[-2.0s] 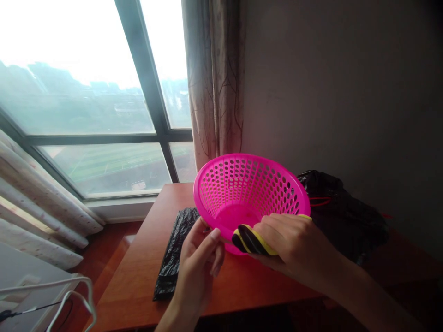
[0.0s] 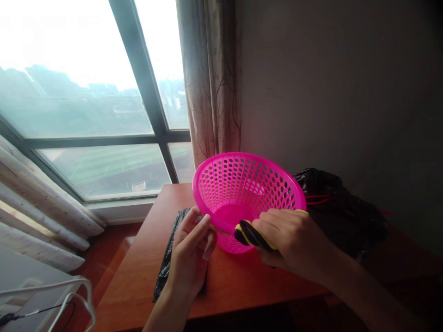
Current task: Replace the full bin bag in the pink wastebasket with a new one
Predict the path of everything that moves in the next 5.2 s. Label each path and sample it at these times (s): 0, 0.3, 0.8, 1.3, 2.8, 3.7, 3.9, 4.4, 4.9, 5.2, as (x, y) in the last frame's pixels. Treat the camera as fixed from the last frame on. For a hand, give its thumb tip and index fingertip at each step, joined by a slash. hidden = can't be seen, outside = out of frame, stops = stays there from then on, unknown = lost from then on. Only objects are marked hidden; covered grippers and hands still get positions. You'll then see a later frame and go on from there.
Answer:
yellow and black cleaning cloth: (258, 234) (258, 233) (262, 232) (256, 231) (259, 232) (264, 232) (261, 231) (257, 231) (271, 240) (269, 241)
left hand: (210, 217)/(211, 217) (205, 208)/(205, 212) (204, 204)/(205, 213) (228, 221)/(227, 224) (228, 228)/(228, 230) unknown
right hand: (255, 239)/(259, 239) (254, 238)/(263, 240) (255, 237)/(268, 237) (251, 235)/(264, 240) (251, 239)/(266, 239) (256, 242)/(267, 234) (253, 242)/(265, 234) (247, 243)/(263, 238) (264, 256)/(270, 241) (262, 255)/(267, 239)

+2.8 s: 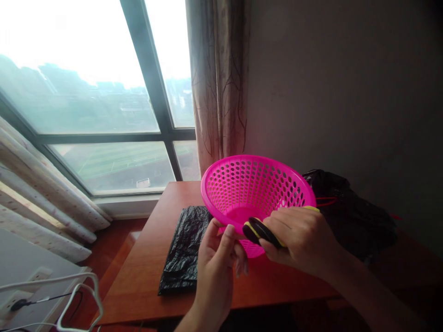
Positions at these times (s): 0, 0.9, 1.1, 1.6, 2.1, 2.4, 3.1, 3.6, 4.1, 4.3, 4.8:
pink plastic wastebasket: (256, 202) (254, 204) (254, 203) (256, 202) (254, 201) (255, 200) (254, 196) (244, 192) (248, 193) (247, 192) (260, 204)
yellow and black cleaning cloth: (266, 231) (271, 231) (268, 230) (264, 230) (279, 240) (276, 241) (270, 246) (266, 233) (269, 237) (268, 248) (268, 211)
right hand: (258, 238)/(273, 238) (263, 242)/(274, 234) (260, 241)/(272, 234) (255, 242)/(270, 237) (271, 256)/(277, 241) (269, 254)/(274, 239) (263, 254)/(260, 242) (281, 252)/(264, 241) (281, 242)/(264, 224) (284, 258)/(263, 237) (279, 219)/(269, 204)

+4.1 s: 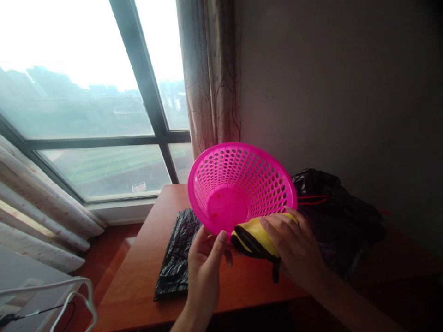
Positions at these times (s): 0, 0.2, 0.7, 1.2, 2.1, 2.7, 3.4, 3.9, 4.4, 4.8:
pink plastic wastebasket: (242, 194) (241, 193) (254, 204) (247, 203) (256, 207) (250, 204) (254, 208) (256, 205) (262, 204) (262, 209)
yellow and black cleaning cloth: (263, 236) (262, 247) (262, 211) (260, 242) (238, 222) (235, 232) (251, 164) (240, 227) (240, 199) (265, 171)
left hand: (226, 233)/(227, 233) (228, 236)/(229, 235) (238, 253)/(241, 255) (230, 249)/(234, 252) (250, 261)/(252, 262) (236, 251)/(238, 252) (222, 230)/(222, 238) (244, 246)/(244, 248) (240, 241)/(241, 246) (237, 241)/(238, 249)
right hand: (275, 241)/(257, 224) (277, 257)/(256, 237) (273, 218)/(262, 203) (277, 257)/(246, 242) (243, 216)/(239, 212) (238, 243)/(222, 217) (262, 183)/(239, 183) (232, 231)/(228, 230) (242, 211)/(234, 190) (270, 189)/(255, 184)

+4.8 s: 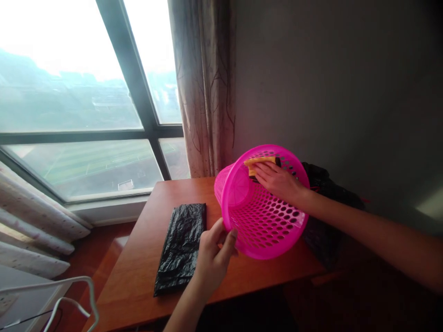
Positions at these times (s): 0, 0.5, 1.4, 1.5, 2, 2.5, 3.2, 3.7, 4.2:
pink plastic wastebasket: (261, 200) (264, 199) (241, 183) (243, 182) (246, 180) (242, 179) stops
yellow and black cleaning cloth: (261, 165) (269, 173) (288, 191) (278, 203) (277, 204) (245, 223) (251, 219) (253, 208) (246, 219)
left hand: (238, 232)/(238, 240) (242, 230)/(241, 238) (221, 184)/(219, 190) (221, 188)/(221, 195) (255, 190)/(251, 186) (257, 192)/(244, 200) (259, 193)/(246, 199) (258, 191)/(245, 198) (255, 190)/(241, 198)

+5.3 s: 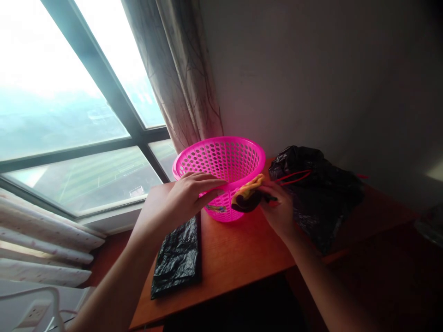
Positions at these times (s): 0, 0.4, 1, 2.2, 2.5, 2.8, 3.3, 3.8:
yellow and black cleaning cloth: (249, 195) (240, 213) (242, 205) (246, 190) (245, 199) (243, 206) (236, 209) (243, 191)
left hand: (221, 194)/(231, 185) (214, 193)/(226, 185) (209, 193)/(221, 185) (210, 192)/(223, 183) (209, 191)/(222, 184) (207, 190)/(218, 183) (249, 175)/(247, 164) (241, 180)/(246, 172)
right hand: (258, 195)/(253, 191) (249, 212)/(244, 209) (251, 211)/(244, 205) (254, 197)/(247, 186) (250, 207)/(243, 196) (249, 215)/(242, 204) (246, 220)/(237, 209) (250, 201)/(244, 189)

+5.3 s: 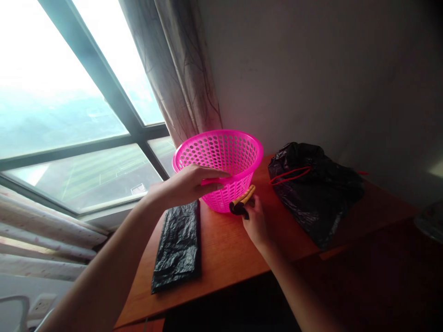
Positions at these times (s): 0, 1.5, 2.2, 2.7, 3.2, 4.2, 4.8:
yellow and black cleaning cloth: (242, 202) (242, 200) (242, 206) (254, 182) (253, 196) (254, 180) (245, 192)
left hand: (224, 186)/(235, 178) (245, 168)/(245, 161) (237, 180)/(242, 175) (236, 187)/(248, 178) (224, 191)/(237, 182) (175, 171)/(194, 176) (189, 160)/(207, 152)
right hand: (244, 211)/(236, 204) (248, 209)/(242, 201) (243, 219)/(238, 204) (252, 192)/(258, 172) (250, 208)/(257, 187) (249, 197)/(257, 172) (242, 206)/(247, 183)

